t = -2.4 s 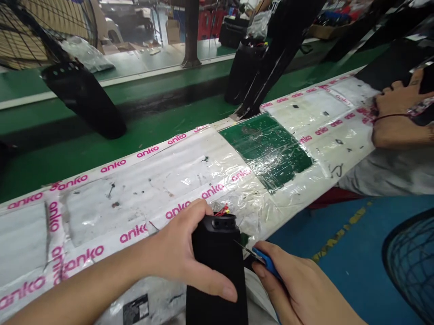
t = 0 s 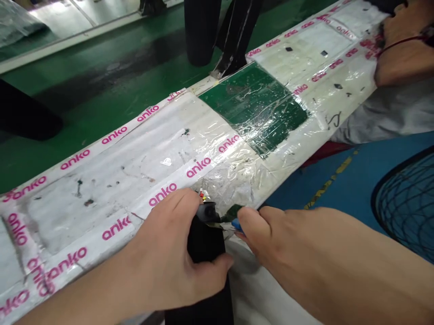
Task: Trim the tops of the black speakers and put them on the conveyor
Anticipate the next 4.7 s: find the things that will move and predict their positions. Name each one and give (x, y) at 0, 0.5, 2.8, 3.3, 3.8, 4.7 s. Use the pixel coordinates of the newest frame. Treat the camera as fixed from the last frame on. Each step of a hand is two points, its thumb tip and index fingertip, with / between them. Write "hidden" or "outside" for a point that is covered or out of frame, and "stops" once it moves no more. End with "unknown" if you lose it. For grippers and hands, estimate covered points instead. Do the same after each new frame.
blue utility knife: (235, 226) (274, 231) hidden hidden (247, 236) (245, 233)
black cylindrical speaker: (205, 266) (192, 269) outside outside stops
black cylindrical speaker: (24, 113) (24, 113) (24, 113) hidden hidden (151, 319)
left hand: (213, 243)/(199, 227) (206, 256)/(186, 230) (35, 95)/(5, 80) outside outside (177, 297)/(162, 213)
right hand: (263, 242)/(247, 241) (263, 237)/(257, 236) unknown

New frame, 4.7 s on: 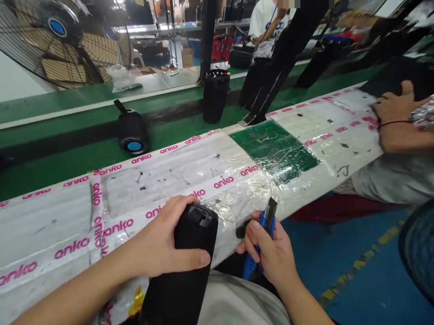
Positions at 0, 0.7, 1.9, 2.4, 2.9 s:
black cylindrical speaker: (184, 269) (181, 258) (191, 241) (192, 238) (195, 244)
left hand: (207, 256)/(198, 202) (196, 255)/(190, 200) (198, 262)/(201, 195) (198, 264)/(200, 196) (203, 255)/(208, 210)

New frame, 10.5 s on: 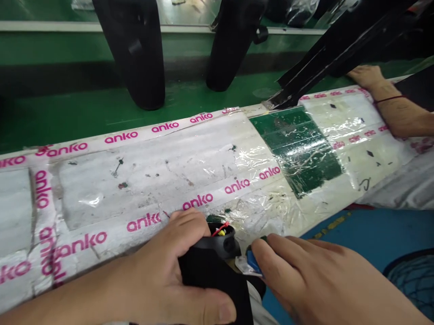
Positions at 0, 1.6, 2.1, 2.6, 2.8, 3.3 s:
blue utility knife: (252, 260) hidden hidden (310, 249) (311, 248) (257, 257)
black cylindrical speaker: (216, 278) (21, 83) stops
black cylindrical speaker: (134, 50) (134, 50) (141, 113) (213, 274) (222, 270) (219, 271)
left hand: (240, 311)/(205, 263) (49, 4)/outside (151, 88)/(104, 7) (252, 291)/(223, 212) (254, 297)/(243, 211) (258, 311)/(250, 217)

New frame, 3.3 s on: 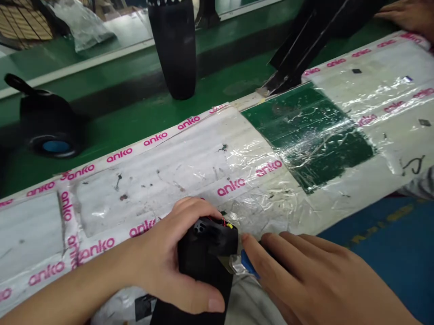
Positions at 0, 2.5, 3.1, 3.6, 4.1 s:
blue utility knife: (245, 262) (256, 272) (242, 263) (282, 270) (339, 280)
black cylindrical speaker: (200, 275) (200, 281) (205, 271) (209, 271) (208, 294)
left hand: (226, 316)/(227, 223) (228, 322)/(208, 245) (228, 323)/(208, 246) (224, 300)/(204, 257) (238, 286)/(205, 257)
right hand: (292, 274)/(243, 244) (276, 274)/(248, 250) (272, 264)/(240, 243) unknown

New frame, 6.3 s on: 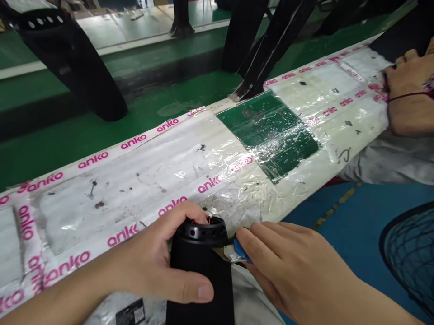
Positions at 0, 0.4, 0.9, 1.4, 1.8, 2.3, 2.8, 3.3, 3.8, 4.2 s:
blue utility knife: (238, 250) (234, 244) (243, 245) (286, 251) (239, 237) (233, 234) (233, 232) (233, 225) (237, 240) (233, 232)
black cylindrical speaker: (201, 274) (201, 268) (207, 278) (202, 277) (209, 271) (205, 264) (203, 262) (203, 267) (200, 273) (201, 265)
left hand: (205, 301)/(202, 230) (205, 298)/(206, 230) (223, 293)/(213, 242) (209, 280)/(204, 216) (217, 279)/(208, 209) (219, 278)/(202, 227) (217, 273)/(202, 232) (217, 264)/(198, 231) (200, 276)/(195, 232) (200, 273)/(195, 233)
right hand: (250, 246)/(235, 238) (253, 241)/(237, 245) (272, 251)/(261, 262) (289, 244)/(275, 244) (257, 234)/(237, 225) (271, 241)/(243, 238) (272, 240)/(243, 239) (240, 224)/(245, 235) (251, 242)/(237, 242) (249, 231)/(240, 237)

